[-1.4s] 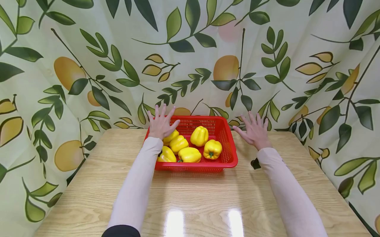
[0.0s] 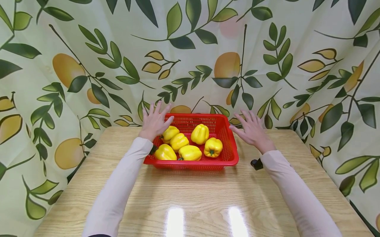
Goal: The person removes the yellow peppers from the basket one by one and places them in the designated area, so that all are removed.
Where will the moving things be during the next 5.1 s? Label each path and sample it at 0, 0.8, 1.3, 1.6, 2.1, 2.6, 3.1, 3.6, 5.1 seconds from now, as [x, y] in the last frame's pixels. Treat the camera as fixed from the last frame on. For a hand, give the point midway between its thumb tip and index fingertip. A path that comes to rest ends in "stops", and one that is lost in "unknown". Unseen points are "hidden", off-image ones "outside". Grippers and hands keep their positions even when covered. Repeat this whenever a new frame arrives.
left hand: [173, 110] [168, 115] [167, 118] [167, 120] [162, 126] [158, 131] [155, 135] [154, 139] [153, 145]
right hand: [235, 120] [223, 130] [218, 136] [216, 140] [215, 144] [213, 147] [214, 151] [216, 150] [211, 150]

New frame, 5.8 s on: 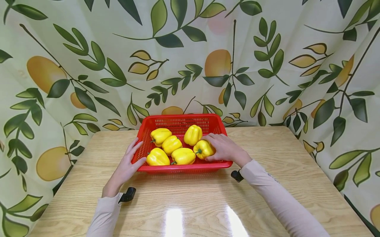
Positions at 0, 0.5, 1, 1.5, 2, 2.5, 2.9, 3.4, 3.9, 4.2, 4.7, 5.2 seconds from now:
yellow bell pepper: [204, 149] [203, 147] [203, 144] [206, 140] [209, 134] [216, 130] [222, 129] [225, 130] [227, 130] [232, 128] [239, 126] [238, 128]
right hand: [205, 151] [204, 149] [204, 146] [205, 140] [209, 134] [216, 128] [220, 127] [224, 128] [228, 129] [231, 127] [240, 124] [240, 126]

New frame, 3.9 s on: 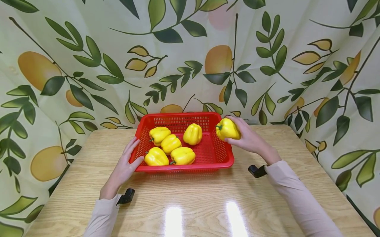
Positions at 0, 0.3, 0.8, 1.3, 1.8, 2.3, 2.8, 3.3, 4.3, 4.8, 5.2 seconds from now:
yellow bell pepper: [228, 130] [233, 128] [240, 125] [239, 127] [238, 130] [238, 133] [238, 136] stops
right hand: [228, 128] [232, 126] [241, 123] [241, 125] [240, 128] [240, 130] [240, 132] [240, 134] [240, 131] [240, 129] [237, 127]

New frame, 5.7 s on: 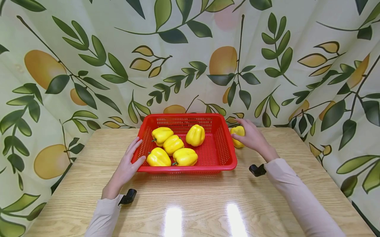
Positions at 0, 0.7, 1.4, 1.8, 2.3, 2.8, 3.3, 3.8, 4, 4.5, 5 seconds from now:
right hand: [237, 128] [230, 126] [218, 125] [212, 124] [205, 124] [200, 126] [198, 130] [195, 133] [194, 135] [196, 137] [204, 136]

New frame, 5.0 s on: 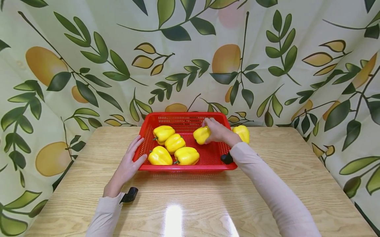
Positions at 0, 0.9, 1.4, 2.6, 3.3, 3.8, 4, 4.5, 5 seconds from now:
yellow bell pepper: [202, 135] [205, 135] [205, 140] [205, 134] [210, 130] [214, 127] [216, 126] [223, 122] [230, 122]
right hand: [206, 135] [206, 136] [203, 140] [203, 133] [209, 128] [213, 124] [216, 123] [223, 120] [231, 119]

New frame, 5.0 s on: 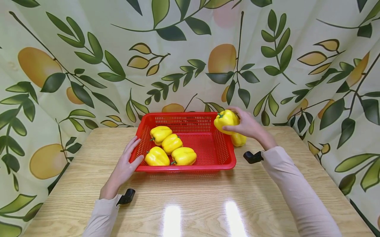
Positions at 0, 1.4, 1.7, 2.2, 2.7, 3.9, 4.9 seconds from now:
yellow bell pepper: [226, 122] [246, 124] [249, 124] [254, 125] [256, 127] [257, 133] [256, 135]
right hand: [227, 118] [249, 118] [252, 118] [258, 119] [261, 121] [262, 127] [260, 130]

